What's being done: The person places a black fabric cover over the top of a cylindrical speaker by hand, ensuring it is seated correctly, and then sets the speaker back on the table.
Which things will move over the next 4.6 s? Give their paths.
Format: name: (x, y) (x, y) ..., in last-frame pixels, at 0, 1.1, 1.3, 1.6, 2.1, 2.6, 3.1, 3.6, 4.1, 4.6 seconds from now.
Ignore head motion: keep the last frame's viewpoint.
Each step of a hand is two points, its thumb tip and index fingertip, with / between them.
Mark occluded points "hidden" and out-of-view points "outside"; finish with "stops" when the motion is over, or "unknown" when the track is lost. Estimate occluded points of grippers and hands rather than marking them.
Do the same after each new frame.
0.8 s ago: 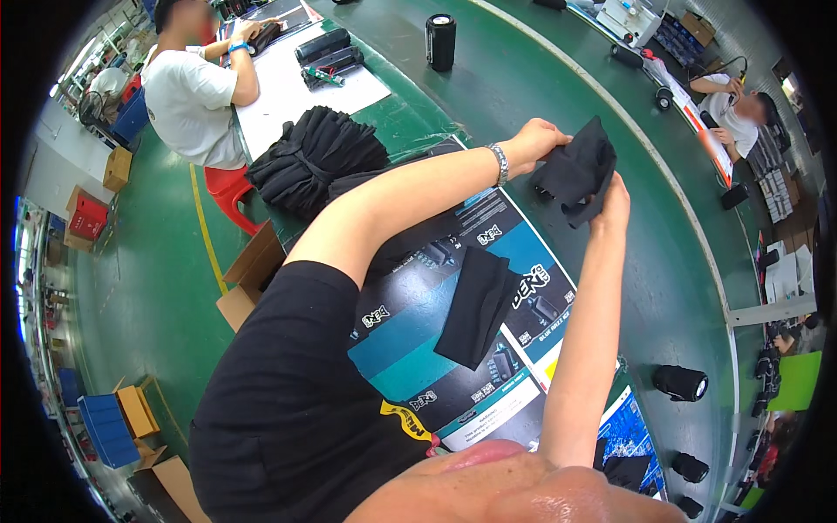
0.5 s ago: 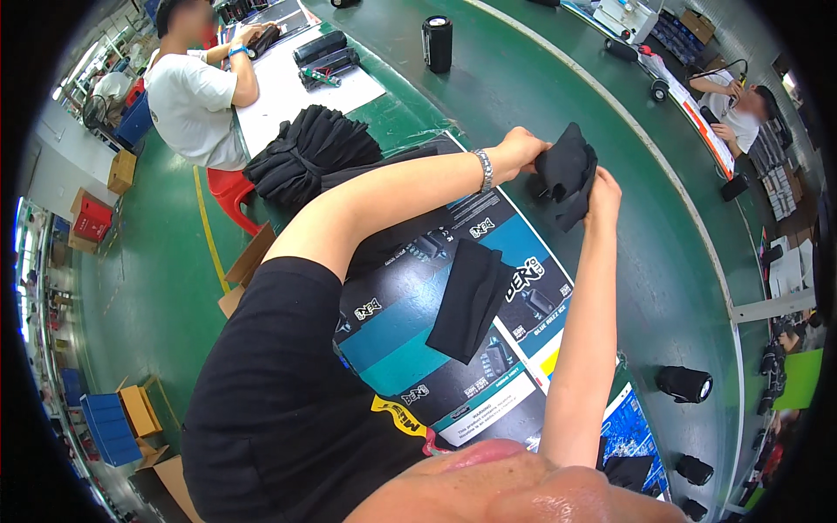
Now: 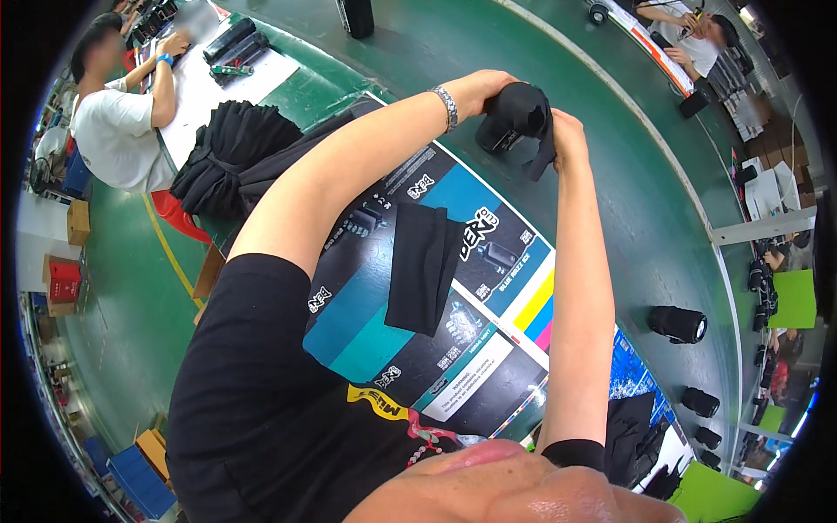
black fabric cover: (532, 120) (552, 221) (555, 225) (564, 229) (592, 212) (578, 225) (598, 229) (608, 232) (621, 220) (612, 258)
black cylindrical speaker: (504, 126) (541, 138) (558, 142) (574, 151) (583, 177) (581, 178) (595, 196) (595, 204) (598, 208) (601, 268)
left hand: (532, 81)/(530, 93) (510, 80)/(567, 107) (534, 101)/(580, 111) (532, 113)/(569, 114) (618, 142)/(610, 133) (605, 147)/(587, 146) (634, 175)/(631, 165) (641, 169)/(654, 154) (639, 189)/(633, 180) (653, 181)/(658, 214)
right hand: (542, 113)/(534, 112) (585, 167)/(541, 166) (602, 182)/(566, 177) (606, 188)/(597, 181) (592, 186)/(617, 164) (610, 175)/(596, 174) (616, 177)/(606, 182) (603, 208)/(619, 196) (612, 208)/(626, 195) (672, 218)/(643, 212)

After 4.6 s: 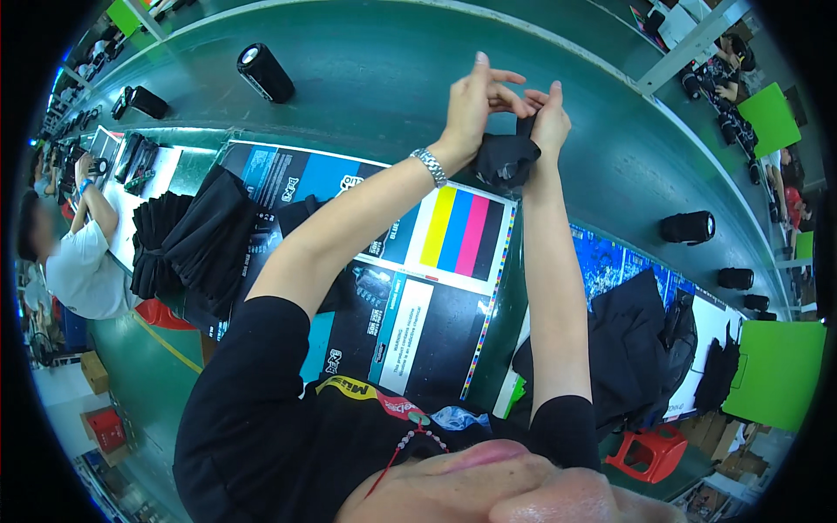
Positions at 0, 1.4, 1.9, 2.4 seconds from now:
black fabric cover: (507, 156) (477, 114) (493, 152) (504, 159)
black cylindrical speaker: (502, 171) (476, 132) (496, 139) (508, 149)
left hand: (483, 57)/(523, 86) (437, 67)/(478, 88) (475, 91)/(497, 116) (495, 64)/(531, 95)
right hand: (557, 84)/(524, 96) (507, 80)/(494, 91) (532, 134)/(506, 137) (547, 90)/(524, 96)

